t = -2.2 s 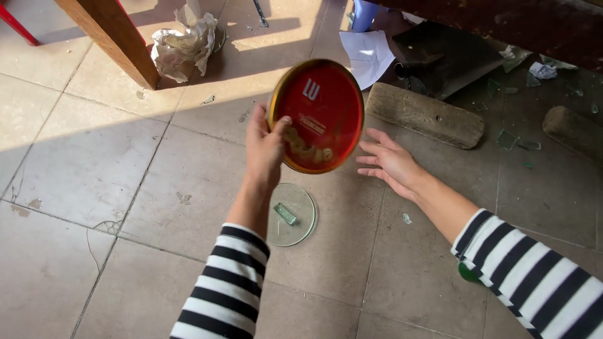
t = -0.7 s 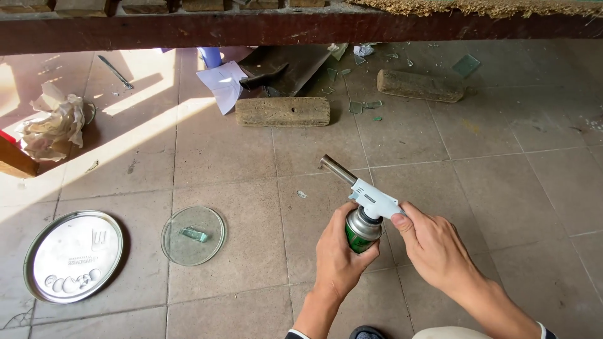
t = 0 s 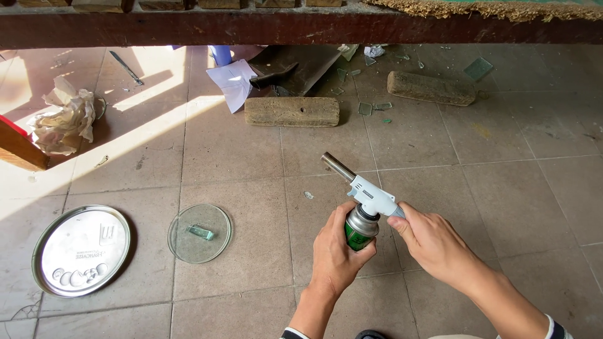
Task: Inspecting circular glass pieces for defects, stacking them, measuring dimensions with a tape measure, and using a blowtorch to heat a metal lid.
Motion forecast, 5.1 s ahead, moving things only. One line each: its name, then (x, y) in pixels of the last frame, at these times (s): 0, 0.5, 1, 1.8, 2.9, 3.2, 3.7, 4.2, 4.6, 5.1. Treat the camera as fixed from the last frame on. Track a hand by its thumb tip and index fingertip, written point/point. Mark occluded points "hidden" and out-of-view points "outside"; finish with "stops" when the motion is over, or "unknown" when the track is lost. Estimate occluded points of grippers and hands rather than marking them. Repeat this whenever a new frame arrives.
round metal tin lid: (82, 251) (82, 251) (82, 251) (82, 251) (82, 251) (80, 252) (67, 244) (105, 236) (106, 239) (106, 242)
blowtorch with green gas canister: (363, 219) (374, 226) (371, 228) (361, 217) (320, 190) (296, 198) (311, 203) (260, 257) (251, 270) (246, 272)
left hand: (371, 243)/(359, 209) (391, 253)/(367, 217) (389, 252)/(364, 219) (374, 242)/(349, 220) (15, 275)/outside (27, 269)/(33, 266) (43, 229)/(47, 220) (91, 226)/(92, 217) (96, 235)/(98, 223) (102, 239)/(103, 226)
right hand: (392, 219)/(405, 230) (373, 211)/(358, 195) (367, 209)/(357, 191) (393, 205)/(402, 216) (312, 166)/(310, 155) (291, 179)/(289, 172) (291, 181)/(289, 175) (234, 252)/(236, 249) (220, 262)/(218, 261) (214, 264)/(216, 266)

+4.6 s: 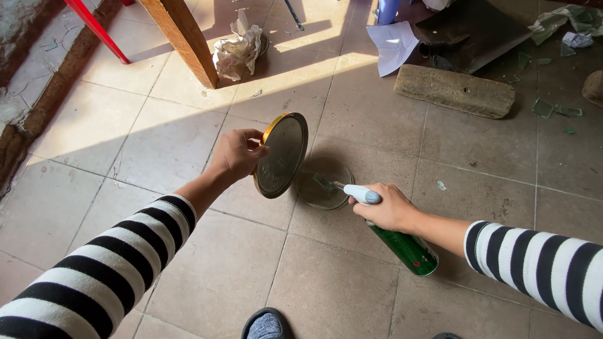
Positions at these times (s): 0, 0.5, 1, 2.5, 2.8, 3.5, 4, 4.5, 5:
round metal tin lid: (281, 155) (282, 158) (282, 159) (307, 151) (313, 150) (335, 149) (325, 145) (314, 144) (310, 145)
blowtorch with green gas canister: (393, 232) (387, 231) (385, 229) (385, 231) (384, 232) (381, 234) stops
left hand: (266, 150)/(267, 141) (271, 155)/(271, 144) (270, 154)/(271, 143) (289, 144)/(294, 134) (295, 144)/(301, 133) (315, 138)/(326, 128) (307, 134)/(315, 123) (293, 136)/(300, 125) (290, 138)/(294, 128)
right hand: (358, 213)/(353, 211) (351, 212)/(351, 215) (349, 208)/(352, 212) (348, 210)/(351, 213) (346, 210)/(350, 213) (346, 206)/(348, 210) (346, 208)/(348, 213) stops

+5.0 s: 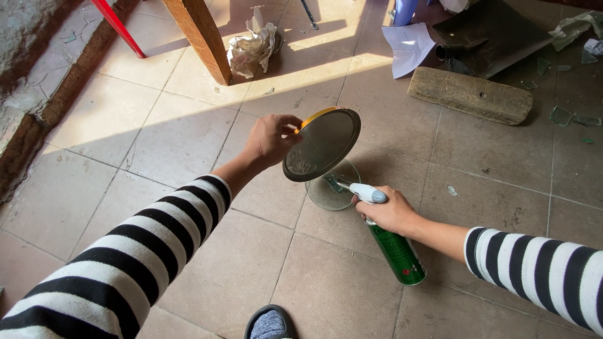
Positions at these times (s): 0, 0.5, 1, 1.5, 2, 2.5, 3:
left hand: (301, 137)/(306, 127) (290, 141)/(294, 129) stops

